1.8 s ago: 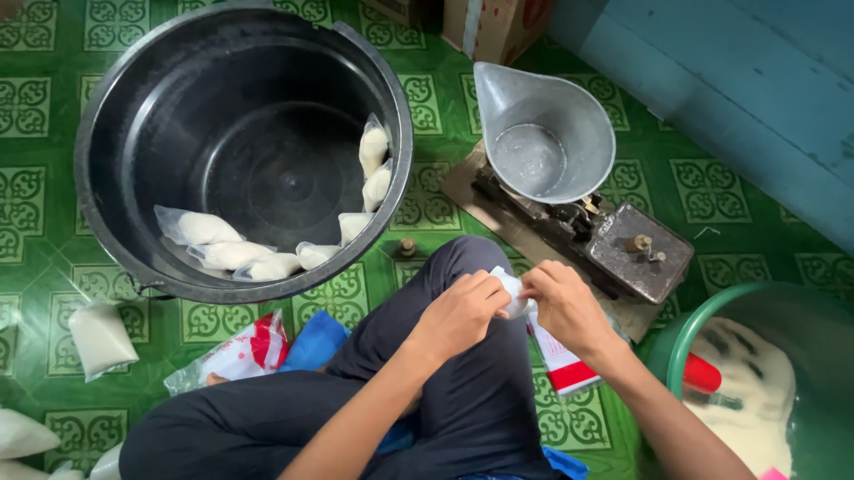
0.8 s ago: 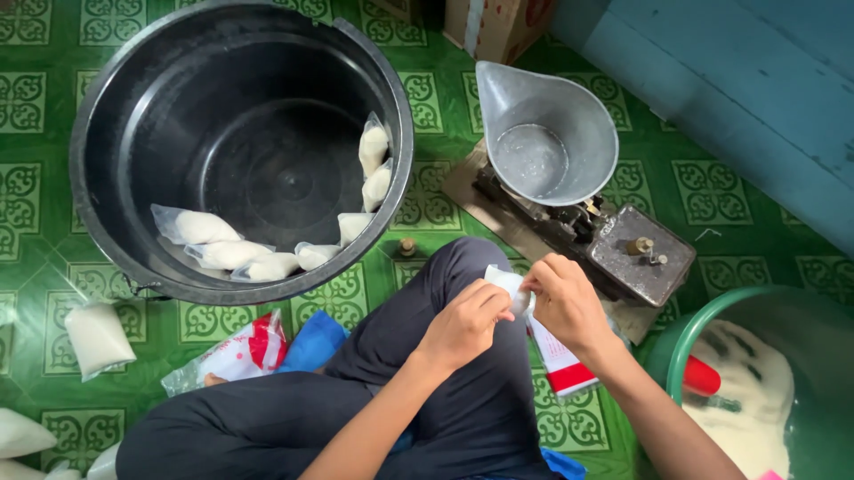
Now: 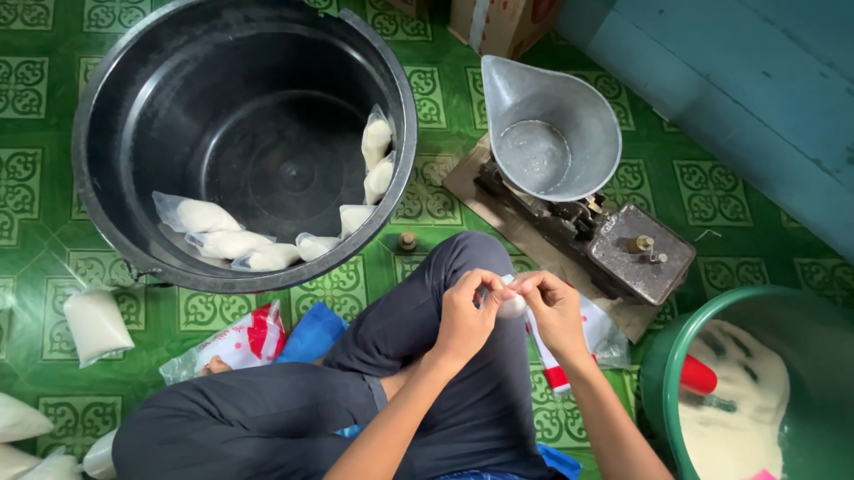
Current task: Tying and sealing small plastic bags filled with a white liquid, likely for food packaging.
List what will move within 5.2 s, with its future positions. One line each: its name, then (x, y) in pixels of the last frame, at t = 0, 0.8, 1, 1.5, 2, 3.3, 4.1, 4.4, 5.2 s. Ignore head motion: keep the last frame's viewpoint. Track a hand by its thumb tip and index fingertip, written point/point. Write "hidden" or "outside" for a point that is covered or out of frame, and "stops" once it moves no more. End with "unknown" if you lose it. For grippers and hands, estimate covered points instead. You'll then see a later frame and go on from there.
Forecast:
left hand: (517, 286)/(497, 296) (515, 299)/(508, 288) (513, 296)/(508, 294) (509, 287)/(504, 295) (511, 287)/(497, 267) (505, 301)/(496, 275) (505, 297)/(498, 301) (502, 293)/(496, 297) (511, 294)/(499, 293)
right hand: (520, 281)/(518, 297) (512, 288)/(514, 291) (510, 291)/(533, 272) (511, 290)/(512, 284) (513, 289)/(511, 286) (515, 298)/(518, 303) (507, 305)/(513, 306) (516, 293)/(520, 298) (515, 302)/(520, 298)

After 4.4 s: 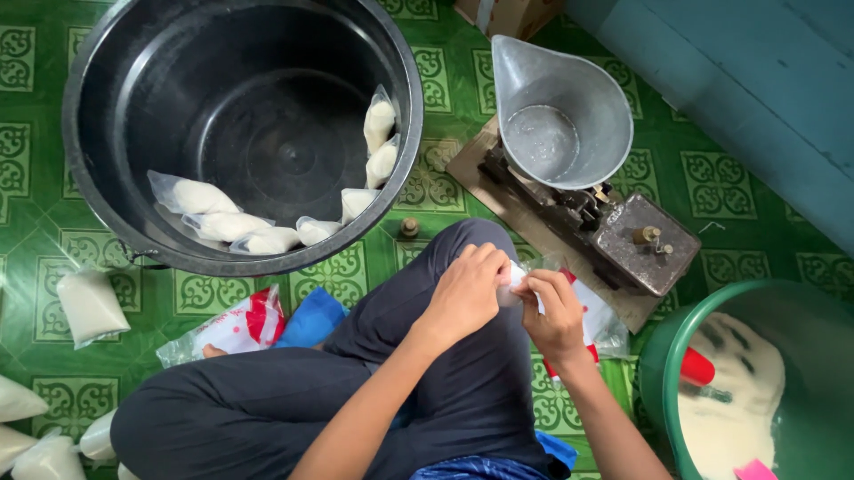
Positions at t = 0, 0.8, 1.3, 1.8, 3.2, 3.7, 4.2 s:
small plastic bag with white filling: (511, 283) (511, 281) (506, 281) (505, 281) outside outside outside
left hand: (504, 279)/(498, 284) (513, 280)/(501, 279) (519, 273)/(496, 274) (527, 317)/(503, 260) outside (109, 464)/outside (148, 444)/(77, 442)

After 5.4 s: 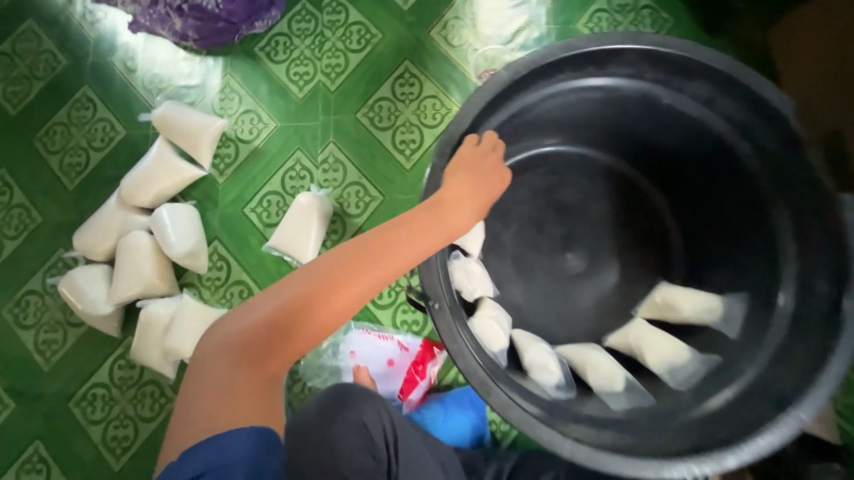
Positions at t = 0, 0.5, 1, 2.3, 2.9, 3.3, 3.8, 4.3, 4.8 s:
small plastic bag with white filling: (470, 235) (500, 250) (569, 285) outside outside outside outside outside outside
left hand: (478, 183)/(491, 171) (483, 202)/(493, 190) (565, 229)/(529, 245) outside outside outside outside outside outside

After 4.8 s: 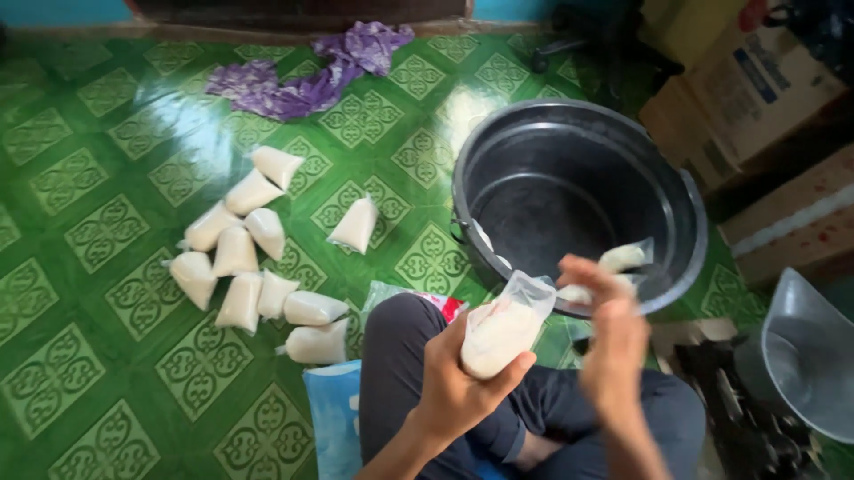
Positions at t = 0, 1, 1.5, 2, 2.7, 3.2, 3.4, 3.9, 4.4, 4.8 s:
small plastic bag with white filling: (504, 331) (491, 351) (485, 347) (472, 370) (488, 369) (406, 319) (401, 320) (406, 317) (413, 317) (416, 319)
left hand: (526, 360)/(504, 314) (507, 390)/(512, 346) (502, 377)/(496, 343) (507, 385)/(494, 370) (508, 396)/(498, 359) (411, 312)/(395, 291) (401, 305)/(389, 303) (401, 308)/(396, 302) (421, 321)/(396, 300) (404, 325)/(382, 316)
right hand: (610, 303)/(578, 268) (527, 328)/(503, 317) (530, 321)/(529, 319) (463, 330)/(499, 337) (473, 318)/(523, 322) (399, 291)/(426, 301) (393, 290)/(424, 299) (431, 300)/(427, 295) (418, 294)/(419, 294) (415, 298)/(418, 298)

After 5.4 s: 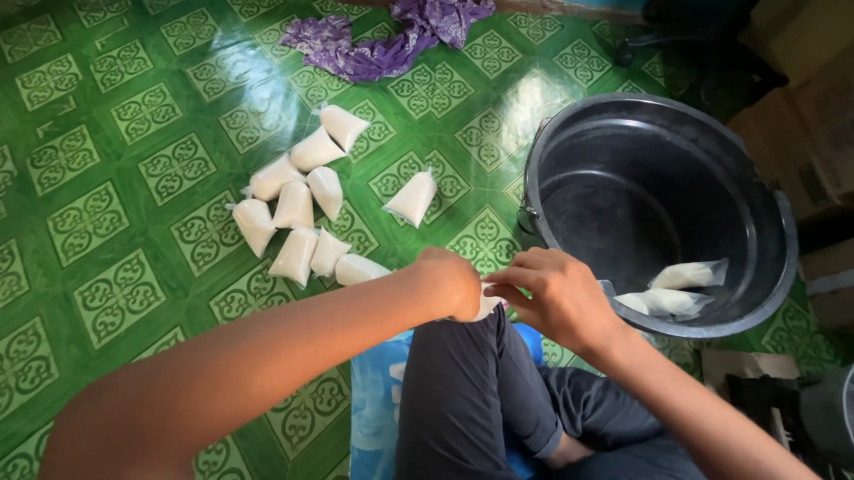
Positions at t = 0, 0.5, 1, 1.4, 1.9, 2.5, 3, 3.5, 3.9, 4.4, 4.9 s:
small plastic bag with white filling: (484, 304) (488, 302) (480, 309) (484, 322) (498, 364) (506, 338) (511, 315) (511, 368) (512, 366) (502, 349) (506, 327)
left hand: (460, 297)/(455, 290) (470, 296)/(466, 292) (461, 292)/(457, 303) (464, 287)/(460, 305) (467, 345)/(465, 351) (476, 307)/(471, 321) (479, 282)/(478, 298) (486, 349)/(477, 350) (495, 344)/(477, 392) (502, 333)/(507, 378) (505, 330)/(504, 359)
right hand: (490, 285)/(495, 284) (479, 322)/(483, 269) (496, 304)/(509, 309) (516, 304)/(517, 310) (513, 345)/(536, 347) (526, 335)/(541, 331) (535, 302)/(547, 307) (533, 340)/(560, 370) (523, 351)/(556, 379) (515, 333)/(540, 367) (524, 335)/(517, 361)

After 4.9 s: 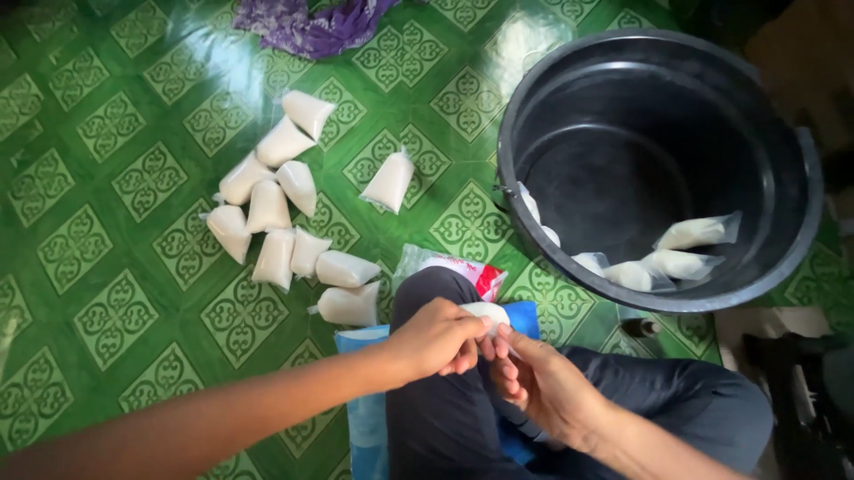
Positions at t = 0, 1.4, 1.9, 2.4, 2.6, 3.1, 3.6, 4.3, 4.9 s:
small plastic bag with white filling: (484, 320) outside outside (537, 419) (536, 413) (586, 442) outside (451, 294) (439, 296)
left hand: (480, 325)/(483, 356) outside (569, 470)/(536, 454) (526, 410)/(491, 412) (523, 397)/(499, 417) (507, 296)/(486, 317) outside/(591, 472) (433, 280)/(426, 303) (412, 276)/(415, 313)
right hand: (506, 325)/(499, 354) (573, 434)/(581, 438) (632, 420)/(628, 426) (575, 406)/(601, 400) (561, 398)/(601, 404) (517, 311)/(517, 329) (588, 430)/(570, 398) (470, 269)/(485, 297) (468, 267)/(478, 303)

